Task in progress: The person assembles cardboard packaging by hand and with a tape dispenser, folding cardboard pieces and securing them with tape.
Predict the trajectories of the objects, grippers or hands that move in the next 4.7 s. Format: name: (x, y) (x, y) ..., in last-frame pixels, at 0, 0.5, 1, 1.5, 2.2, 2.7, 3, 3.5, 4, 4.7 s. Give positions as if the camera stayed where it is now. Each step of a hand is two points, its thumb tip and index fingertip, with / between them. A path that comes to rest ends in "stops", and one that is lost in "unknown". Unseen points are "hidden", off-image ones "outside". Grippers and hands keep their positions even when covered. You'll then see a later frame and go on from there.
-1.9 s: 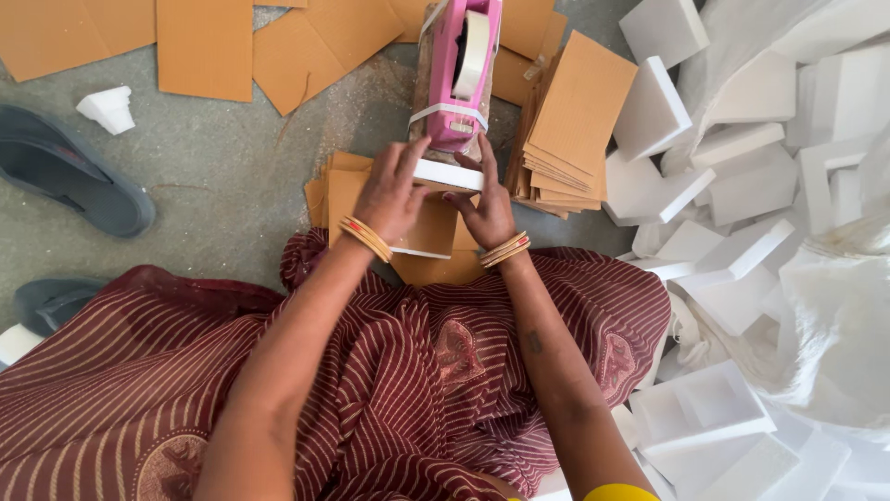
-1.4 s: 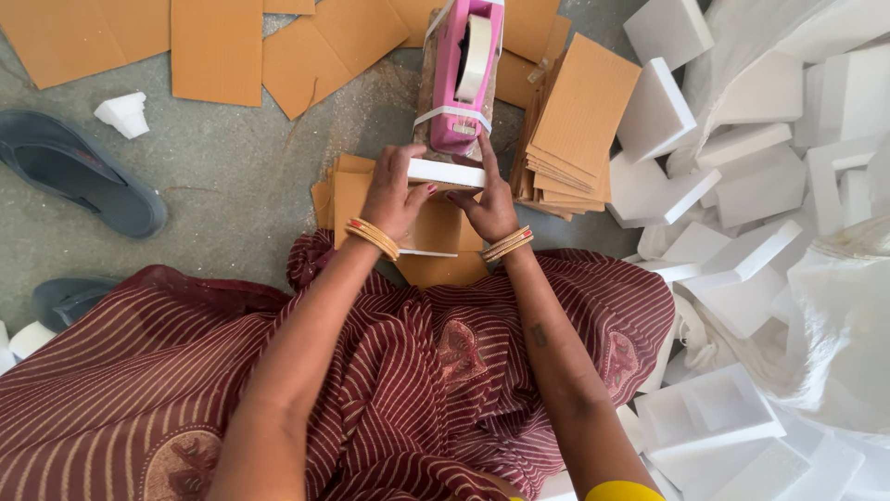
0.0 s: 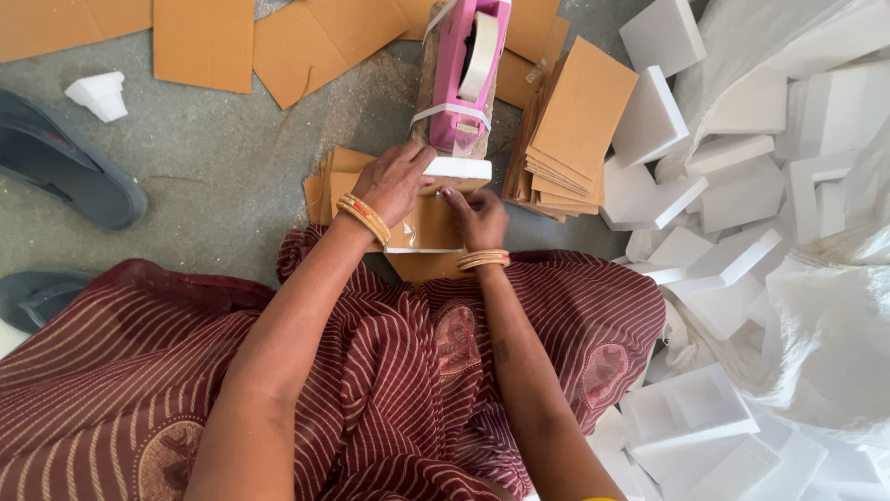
white foam corner piece lined with brown cardboard: (435, 202) (435, 206) (431, 209) (434, 234) (429, 199) (440, 196) (441, 197) (448, 199) stops
left hand: (427, 180)/(434, 155) (410, 195)/(431, 156) (405, 196)/(428, 166) (408, 228)/(428, 198) (420, 235)/(400, 180) (434, 198)/(425, 148) (431, 195)/(426, 147) (431, 196)/(427, 146) (436, 189)/(421, 143) (442, 192)/(428, 155)
right hand: (450, 194)/(464, 206) (470, 192)/(494, 147) (456, 145)/(479, 104) (458, 208)/(474, 165) (456, 212)/(470, 169) (448, 209)/(462, 166) (448, 211)/(463, 166) (487, 110)/(478, 122) (446, 217)/(445, 219) (451, 206)/(450, 216)

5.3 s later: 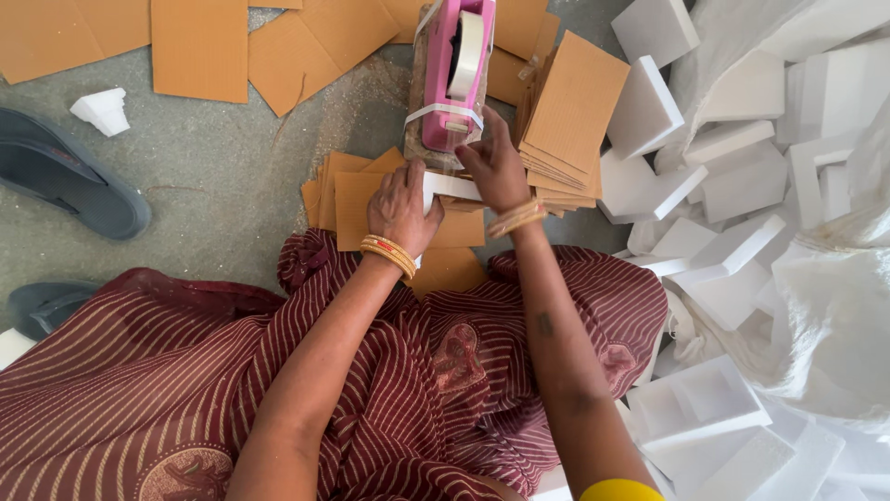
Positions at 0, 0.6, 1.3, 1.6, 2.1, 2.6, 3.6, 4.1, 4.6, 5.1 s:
white foam corner piece lined with brown cardboard: (438, 203) (444, 221) (433, 202) (443, 196) (438, 220) (416, 226) (407, 225) (405, 217) (426, 202) (406, 220)
left hand: (434, 202)/(417, 160) (438, 221)/(427, 181) (403, 186)/(391, 170) (406, 186)/(402, 177) (421, 215)/(402, 169) (416, 223)/(396, 194) (414, 205)/(394, 171) (408, 197)/(385, 163) (413, 208)/(388, 151) (392, 211)/(379, 168)
right hand: (463, 147)/(486, 106) (452, 177)/(475, 125) (505, 184)/(511, 152) (472, 202)/(480, 168) (461, 216)/(471, 180) (449, 228)/(456, 168) (444, 217)/(445, 163) (450, 215)/(442, 166) (462, 202)/(458, 171) (466, 252)/(477, 157)

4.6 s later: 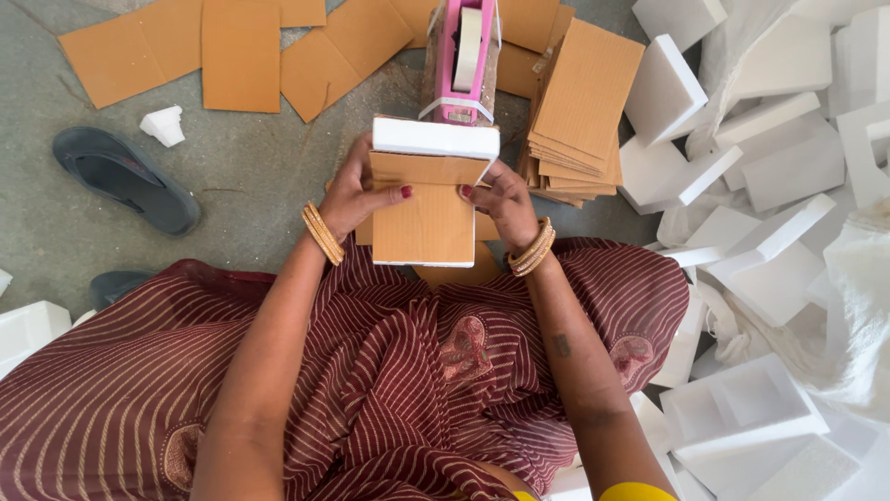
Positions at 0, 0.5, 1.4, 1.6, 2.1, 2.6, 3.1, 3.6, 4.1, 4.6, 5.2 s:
white foam corner piece lined with brown cardboard: (428, 191) (404, 205) (404, 205) (424, 201) (462, 193) (457, 195) (443, 197) (428, 190) (433, 198) (435, 189) (413, 203)
left hand: (411, 194)/(391, 145) (395, 199)/(386, 162) (390, 193)/(377, 161) (407, 201)/(394, 173) (409, 221)/(405, 160) (416, 220)/(407, 166) (394, 208)/(389, 165) (381, 199)/(384, 172) (389, 202)/(394, 184) (396, 192)/(387, 161) (402, 196)/(391, 161)
right hand: (465, 191)/(462, 162) (453, 231)/(463, 142) (431, 222)/(452, 151) (453, 188)/(461, 148) (487, 178)/(469, 164) (486, 187)/(477, 163) (472, 184)/(464, 168) (475, 170)/(456, 152) (455, 188)/(452, 162) (460, 189)/(466, 157) (525, 201)/(511, 168)

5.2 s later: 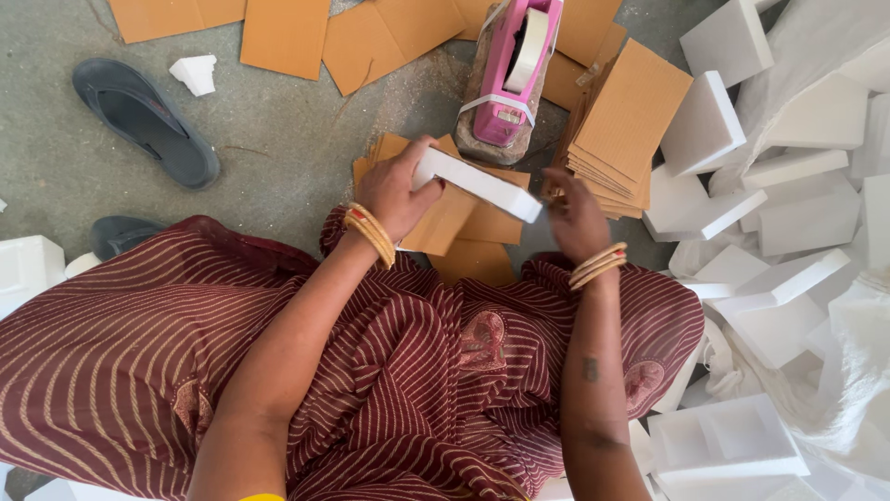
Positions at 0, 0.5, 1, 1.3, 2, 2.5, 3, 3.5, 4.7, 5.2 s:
white foam corner piece lined with brown cardboard: (448, 192) (469, 187) (467, 181) (468, 182) (475, 177) (479, 179) (482, 183) (484, 183) (474, 180) (473, 193)
left hand: (438, 183)/(431, 145) (454, 184)/(454, 137) (456, 181)/(458, 139) (456, 178)/(450, 141) (463, 175)/(449, 142) (469, 173)/(459, 144) (473, 177)/(460, 143) (475, 175)/(463, 143) (469, 180)/(460, 147) (469, 192)/(461, 157)
right hand: (553, 206)/(544, 170) (476, 201)/(490, 164) (481, 195)/(493, 163) (513, 153)/(515, 133) (481, 191)/(479, 193) (482, 197)/(481, 192) (478, 206)/(475, 201) (481, 189)/(475, 208) (492, 131)/(521, 88) (492, 137)/(518, 90)

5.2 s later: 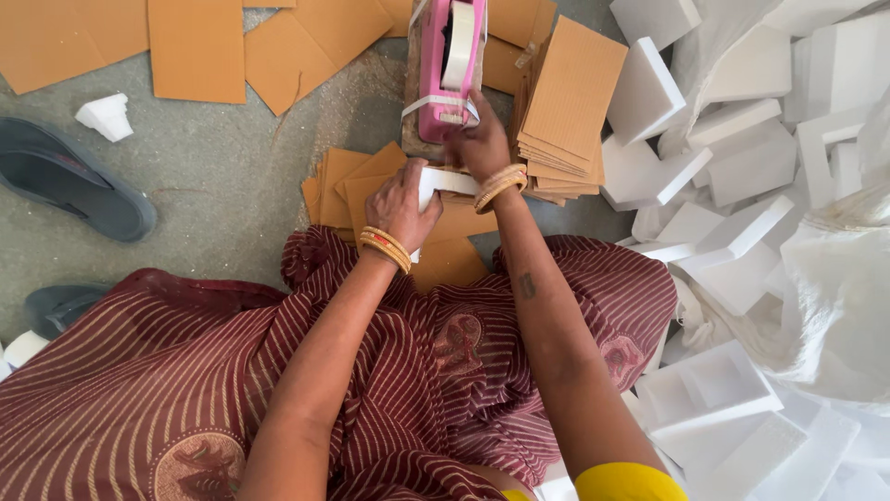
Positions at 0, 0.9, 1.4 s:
left hand: (434, 193)/(421, 159) (442, 205)/(437, 170) (438, 208)/(434, 170)
right hand: (449, 132)/(468, 81) (443, 169)/(443, 119) (451, 178)/(456, 144)

